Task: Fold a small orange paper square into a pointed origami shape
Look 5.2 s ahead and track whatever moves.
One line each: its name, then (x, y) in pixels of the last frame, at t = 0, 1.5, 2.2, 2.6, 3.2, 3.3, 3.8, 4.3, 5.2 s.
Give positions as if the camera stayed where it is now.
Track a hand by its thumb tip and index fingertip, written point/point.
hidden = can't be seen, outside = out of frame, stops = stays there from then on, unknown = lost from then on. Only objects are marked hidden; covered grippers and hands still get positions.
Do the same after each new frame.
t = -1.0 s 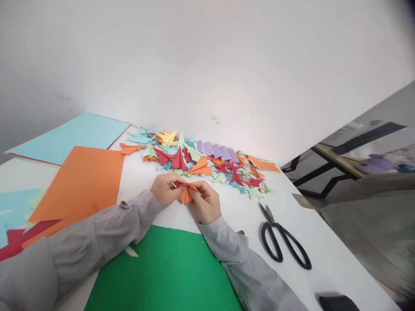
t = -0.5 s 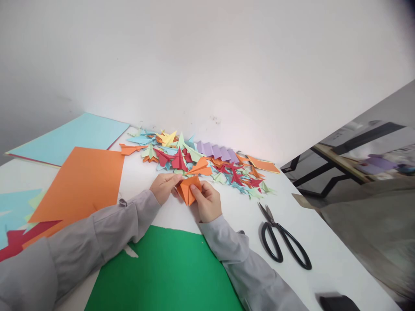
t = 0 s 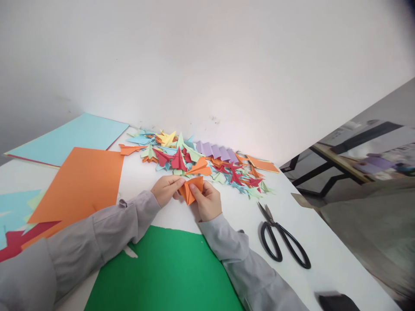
small orange folded origami paper: (190, 189) (189, 191) (187, 196) (185, 199) (184, 205) (184, 206) (183, 206) (192, 190) (186, 185)
left hand: (188, 179)/(186, 188) (187, 186)/(187, 188) (190, 189)/(189, 190) (191, 191)/(193, 193) (195, 197)/(194, 199) (195, 197)/(194, 200) (192, 193)/(195, 195) (189, 190)/(190, 181) (187, 180)/(184, 180)
right hand: (190, 184)/(190, 184) (188, 187)/(189, 186) (185, 190)/(185, 188) (183, 193)/(183, 191) (184, 196)/(183, 193) (183, 196)/(182, 193) (183, 195)/(183, 193) (189, 186)/(188, 184) (194, 183)/(187, 183)

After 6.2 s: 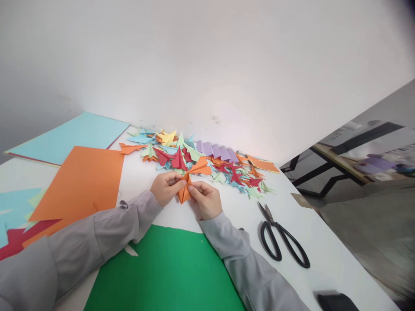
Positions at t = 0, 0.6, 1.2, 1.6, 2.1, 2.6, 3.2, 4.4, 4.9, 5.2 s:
small orange folded origami paper: (184, 189) (182, 194) (181, 196) (186, 195) (187, 198) (188, 199) (185, 199) (183, 195) stops

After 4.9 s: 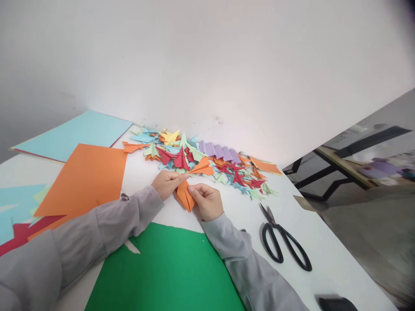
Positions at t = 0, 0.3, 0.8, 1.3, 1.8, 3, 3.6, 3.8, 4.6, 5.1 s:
small orange folded origami paper: (185, 195) (186, 194) (187, 190) (186, 186) (186, 186) (191, 183) (190, 186) (190, 187) (188, 193) (190, 196)
right hand: (188, 187)/(187, 189) (189, 187)/(188, 188) (188, 187)/(190, 190) (186, 191)/(187, 181) (180, 199)/(183, 181) (195, 181)/(194, 177) (196, 183)/(195, 183) (192, 185)/(195, 181) (191, 184)/(193, 192) (189, 186)/(189, 190)

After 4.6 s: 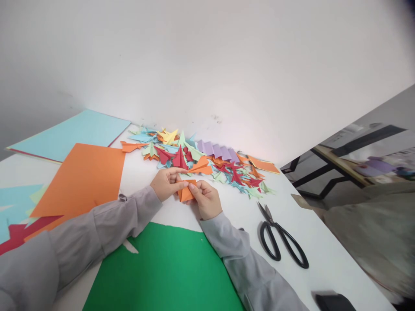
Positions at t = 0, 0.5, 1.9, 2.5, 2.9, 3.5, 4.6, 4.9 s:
small orange folded origami paper: (187, 192) (189, 195) (190, 185) (189, 186) (190, 192) (191, 187) (192, 177) (191, 174)
left hand: (190, 184)/(189, 172) (191, 198)/(193, 178) (192, 197)/(192, 178) (191, 196)/(192, 177) (189, 204)/(194, 181) (190, 190)/(190, 174) (189, 181)/(185, 177) (188, 180)/(188, 173)
right hand: (190, 183)/(191, 191) (187, 185)/(187, 190) (187, 187)/(189, 192) (194, 179)/(191, 193) (184, 188)/(189, 196) (194, 180)/(192, 190) (197, 178)/(195, 184) (195, 180)/(198, 182)

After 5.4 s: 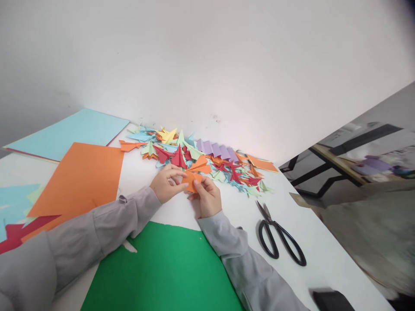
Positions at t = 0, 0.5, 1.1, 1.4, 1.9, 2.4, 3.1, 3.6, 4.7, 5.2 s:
small orange folded origami paper: (191, 181) (186, 187) (186, 191) (188, 190) (190, 187) (190, 186) (187, 185) (188, 187) (189, 184) (188, 187)
left hand: (189, 185)/(189, 178) (189, 182)/(187, 177) (185, 182)/(187, 179) (187, 183)/(188, 180) (190, 195)/(192, 177) (190, 179)/(188, 178) (185, 187)/(188, 177) (188, 185)/(188, 179) (185, 181)/(186, 180) (186, 181)/(186, 180)
right hand: (194, 179)/(192, 179) (189, 183)/(187, 179) (192, 185)/(190, 181) (193, 185)/(191, 181) (195, 182)/(195, 178) (195, 180)/(190, 178) (187, 187)/(188, 179) (188, 185)/(188, 184) (192, 182)/(189, 177) (191, 182)/(190, 182)

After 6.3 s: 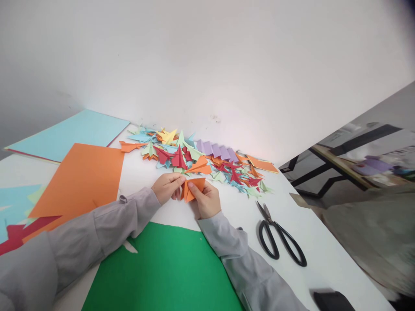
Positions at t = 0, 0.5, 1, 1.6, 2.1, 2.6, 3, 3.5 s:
small orange folded origami paper: (193, 187) (193, 187) (192, 188) (192, 187) (192, 189) (190, 190) (189, 191) (187, 193)
left hand: (189, 177)/(184, 187) (190, 181)/(186, 187) (189, 182)/(184, 190) (187, 185)/(185, 187) (189, 186)/(189, 181) stops
right hand: (190, 183)/(189, 184) (189, 184)/(189, 185) (189, 186)/(189, 184) (190, 184)/(188, 182) (187, 186)/(188, 184) (186, 186)/(186, 184) (185, 187)/(184, 186) (183, 189)/(181, 188)

